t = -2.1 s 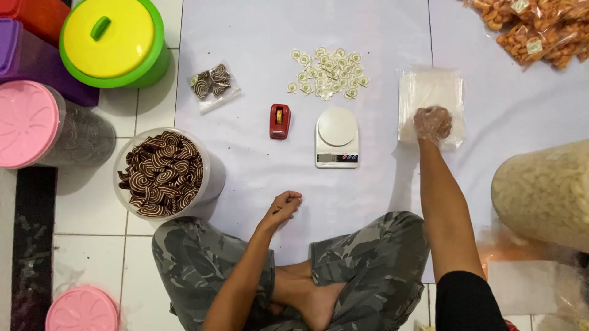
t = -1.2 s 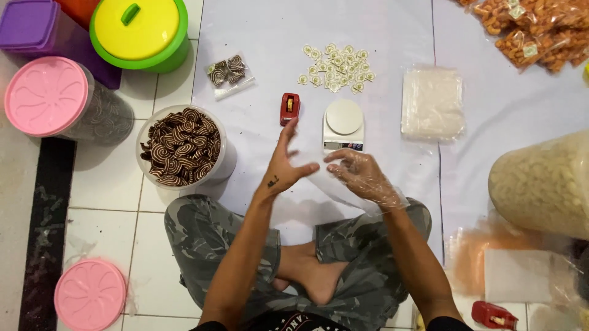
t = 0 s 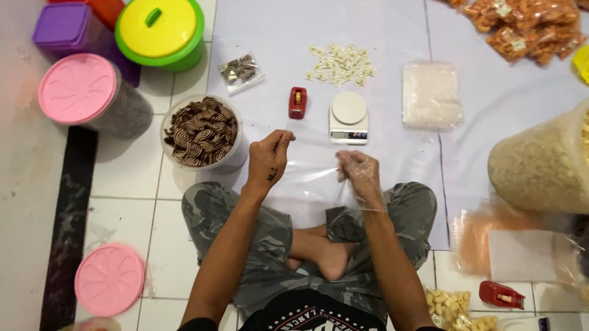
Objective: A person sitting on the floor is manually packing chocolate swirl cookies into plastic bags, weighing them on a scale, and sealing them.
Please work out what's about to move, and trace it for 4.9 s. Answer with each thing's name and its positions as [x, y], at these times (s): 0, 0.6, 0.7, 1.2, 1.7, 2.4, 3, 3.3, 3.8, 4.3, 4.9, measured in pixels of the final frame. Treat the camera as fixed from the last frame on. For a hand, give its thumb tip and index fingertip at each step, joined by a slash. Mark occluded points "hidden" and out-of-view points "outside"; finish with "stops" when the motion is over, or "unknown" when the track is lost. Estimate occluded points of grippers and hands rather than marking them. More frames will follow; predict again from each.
clear plastic bag: [308, 167] [315, 164] [315, 165] [327, 155] [313, 146] [334, 168] [296, 180] [300, 185] [293, 178] [292, 180] [282, 172]
left hand: [287, 133]/[293, 142] [282, 132]/[292, 136] [281, 132]/[292, 136] [285, 125]/[296, 130] [274, 120]/[286, 123] [333, 155]/[327, 152] [297, 167]/[304, 133] [295, 163]/[296, 160] [293, 170]/[288, 167] [295, 171]/[289, 165] [284, 163]/[259, 153]
right hand: [340, 154]/[339, 154] [350, 151]/[344, 150] [352, 150]/[347, 148] [376, 138]/[357, 146] [356, 142]/[346, 136] [321, 172]/[330, 178] [303, 185]/[308, 172] [302, 173]/[307, 169] [298, 170]/[299, 171] [305, 182]/[303, 175] [291, 165]/[294, 171]

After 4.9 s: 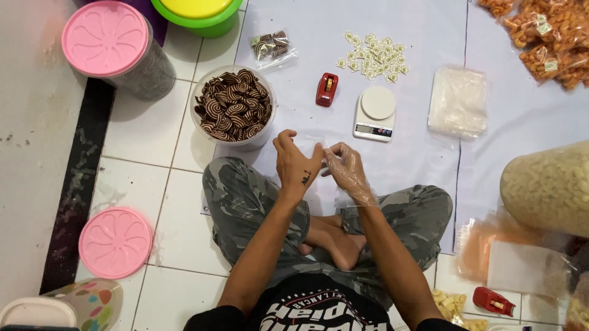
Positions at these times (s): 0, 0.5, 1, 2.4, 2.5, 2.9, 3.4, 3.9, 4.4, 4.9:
clear plastic bag: [315, 156] [308, 154] [292, 150] [299, 141] [299, 140] [294, 129] [295, 133] [286, 138] [288, 141] [285, 145]
small paper label: hidden hidden hidden [371, 71] [372, 72] [343, 82] [312, 129] hidden hidden hidden
left hand: [319, 147]/[295, 134] [297, 146]/[295, 141] [308, 154]/[306, 146] [310, 149]/[308, 143] [309, 148]/[307, 142] [308, 135]/[298, 128] [301, 143]/[288, 130] [290, 151]/[275, 136] [273, 159]/[260, 138] [284, 152]/[275, 136]
right hand: [324, 151]/[325, 157] [322, 154]/[323, 162] [371, 80]/[371, 78] [369, 76]/[367, 74] [370, 77]/[367, 76] [342, 77]/[344, 77] [310, 127]/[312, 127] [305, 138]/[320, 109] [310, 137]/[302, 116] [251, 102]/[244, 95]

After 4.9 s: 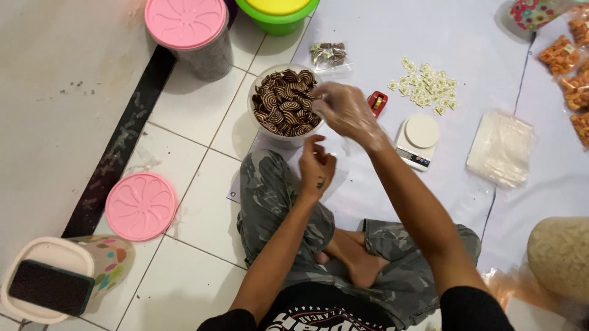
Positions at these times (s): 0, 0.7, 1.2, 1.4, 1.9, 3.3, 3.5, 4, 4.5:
clear plastic bag: [329, 152] [327, 143] [325, 134] [306, 111] [301, 91] [274, 71] [273, 71] [276, 74] [286, 83]
chocolate swirl cookie: hidden hidden [293, 79] [308, 58] [297, 88] hidden hidden hidden hidden
handful of chocolate swirl cookies: hidden hidden hidden hidden hidden hidden hidden [306, 83] [285, 42]
left hand: [327, 158]/[323, 141] [344, 158]/[342, 151] [316, 146]/[314, 133] [291, 118]/[285, 109] [290, 95]/[286, 99] [254, 81]/[246, 69] [256, 83]/[248, 71] [261, 84]/[255, 71] [269, 84]/[263, 71]
right hand: [312, 104]/[308, 95] [274, 116]/[271, 100] [296, 80]/[293, 86] [315, 53]/[312, 58] [304, 75]/[315, 97] [290, 123]/[283, 103] [290, 121]/[283, 106] [315, 100]/[304, 84] [293, 43]/[291, 18]

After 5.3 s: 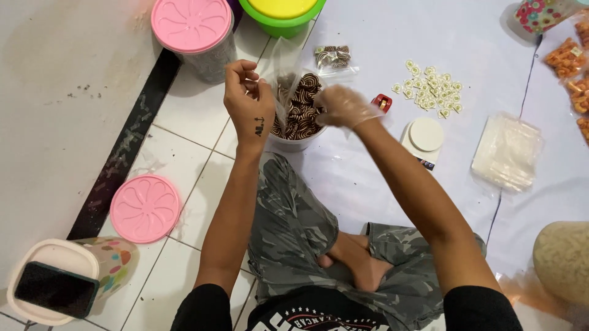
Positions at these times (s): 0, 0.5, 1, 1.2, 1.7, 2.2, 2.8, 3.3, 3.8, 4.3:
clear plastic bag: [283, 75] [289, 77] [281, 79] [281, 80] [286, 86] [286, 89] [290, 87] [288, 90] [300, 96] [336, 121]
handful of chocolate swirl cookies: hidden hidden hidden hidden hidden [308, 100] [313, 47] hidden hidden hidden
left hand: [260, 82]/[256, 69] [268, 85]/[262, 73] [256, 83]/[251, 71] [255, 86]/[248, 72] [261, 92]/[256, 77] [259, 93]/[254, 79] [269, 92]/[263, 80] [267, 92]/[263, 79] [294, 98]/[282, 83] [311, 132]/[325, 111]
right hand: [318, 120]/[315, 109] [332, 54]/[324, 57] [322, 32]/[313, 42] [313, 111]/[308, 99] [298, 126]/[303, 112] [301, 114]/[301, 110] [307, 46]/[308, 46] [280, 82]/[281, 67] [302, 76]/[302, 87] [359, 70]/[351, 81]

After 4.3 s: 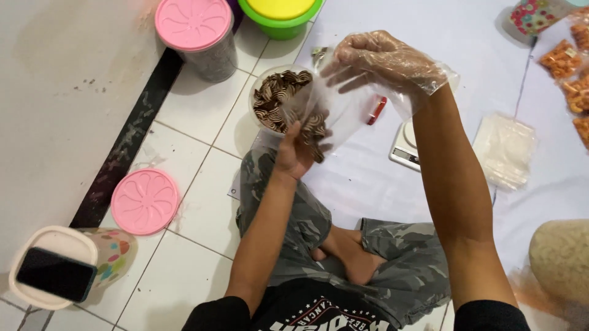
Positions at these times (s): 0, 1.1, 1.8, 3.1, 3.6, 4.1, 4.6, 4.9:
clear plastic bag: [322, 110] [382, 126] [392, 159] [402, 153] [398, 165] [387, 170] [379, 161] [380, 165]
left hand: [301, 123]/[316, 104] [377, 154]/[378, 138] [391, 152]/[392, 137] [385, 159]/[382, 142] [380, 158]/[377, 145] [370, 159]/[370, 155] [346, 149]/[368, 143] [350, 161]/[364, 153]
right hand: [338, 58]/[333, 70] [389, 152]/[395, 139] [398, 156]/[391, 146] [469, 126]/[461, 115] [422, 137]/[420, 133] [413, 139]/[408, 134] [422, 131]/[416, 114] [418, 132]/[415, 126]

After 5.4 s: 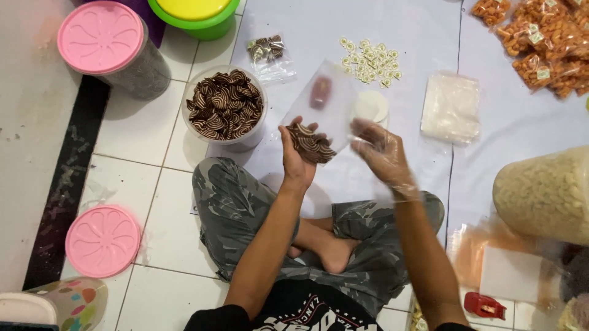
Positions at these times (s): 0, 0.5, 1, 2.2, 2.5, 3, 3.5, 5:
clear plastic bag: [319, 115] [327, 111] [379, 87] [375, 101] [374, 97] [346, 112] [287, 133] [253, 137]
left hand: [279, 127]/[299, 120] [283, 124]/[306, 114] [280, 141]/[290, 142] [278, 141]/[289, 143] [293, 147]/[301, 150] [314, 127]/[338, 127] [253, 133]/[271, 129] [200, 148]/[208, 142]
right hand: [348, 147]/[354, 121] [339, 123]/[345, 109] [398, 83]/[395, 83] [399, 88]/[404, 99] [388, 88]/[392, 88] [358, 118]/[362, 112] [329, 163]/[323, 123] [276, 139]/[282, 141]

